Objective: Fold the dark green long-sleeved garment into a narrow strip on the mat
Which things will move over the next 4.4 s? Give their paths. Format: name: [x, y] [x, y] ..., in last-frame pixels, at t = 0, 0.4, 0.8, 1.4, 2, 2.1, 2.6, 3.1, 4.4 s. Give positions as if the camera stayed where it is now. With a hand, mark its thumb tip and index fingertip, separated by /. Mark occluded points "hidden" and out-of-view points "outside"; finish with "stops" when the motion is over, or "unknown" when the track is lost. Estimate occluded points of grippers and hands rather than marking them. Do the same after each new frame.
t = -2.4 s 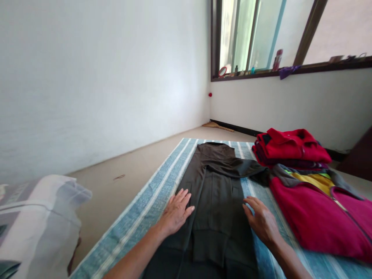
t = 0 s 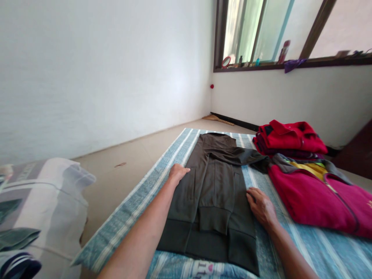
dark green long-sleeved garment: [214, 188] [212, 187] [212, 187] [212, 185] [213, 179] stops
left hand: [189, 170]/[185, 174] [187, 166]/[185, 171] [188, 165]/[186, 168] [187, 166]/[184, 168] [206, 157]/[210, 153] [207, 156]/[211, 154] [206, 157]/[208, 160] [206, 159]/[207, 159] [209, 159]/[212, 159]
right hand: [248, 194]/[244, 192] [247, 194]/[244, 192] [246, 194]/[243, 192] [247, 189]/[243, 188] [249, 158]/[250, 162] [248, 156]/[250, 161] [247, 155]/[250, 158] [246, 155]/[247, 158] [273, 152]/[264, 153]

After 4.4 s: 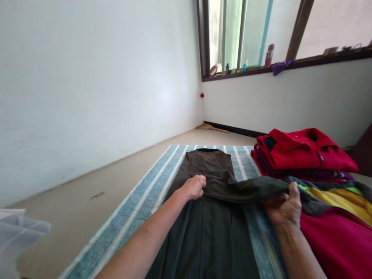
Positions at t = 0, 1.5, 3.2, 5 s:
left hand: [199, 192]/[203, 191] [210, 189]/[209, 180] [212, 206]/[213, 199] [197, 155]/[195, 155]
right hand: [290, 182]/[276, 183] [289, 174]/[282, 182] [269, 177]/[266, 178] unknown

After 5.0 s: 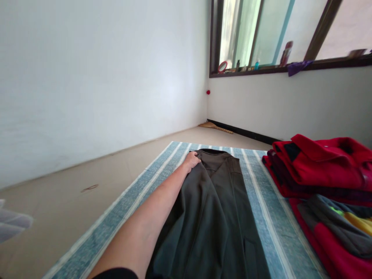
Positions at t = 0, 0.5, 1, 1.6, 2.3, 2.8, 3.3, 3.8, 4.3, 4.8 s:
dark green long-sleeved garment: [209, 221] [207, 221] [207, 234] [207, 262] [205, 267] [205, 267] [205, 267] [207, 216] stops

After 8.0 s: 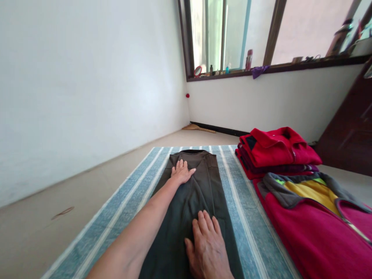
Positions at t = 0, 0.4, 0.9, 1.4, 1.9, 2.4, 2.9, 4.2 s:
left hand: [194, 168]/[186, 162] [194, 163]/[184, 158] [195, 164]/[187, 159] [199, 197]/[188, 184] unknown

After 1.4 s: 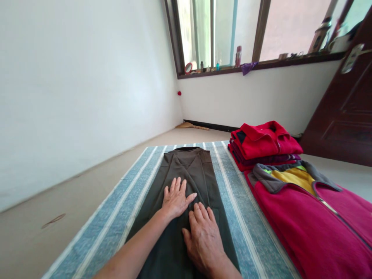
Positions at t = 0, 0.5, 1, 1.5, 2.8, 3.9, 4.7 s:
right hand: [184, 229]/[188, 213] [184, 230]/[188, 213] [186, 230]/[189, 216] [189, 231]/[190, 219] [189, 231]/[190, 219] [199, 252]/[198, 233] [197, 249]/[200, 232]

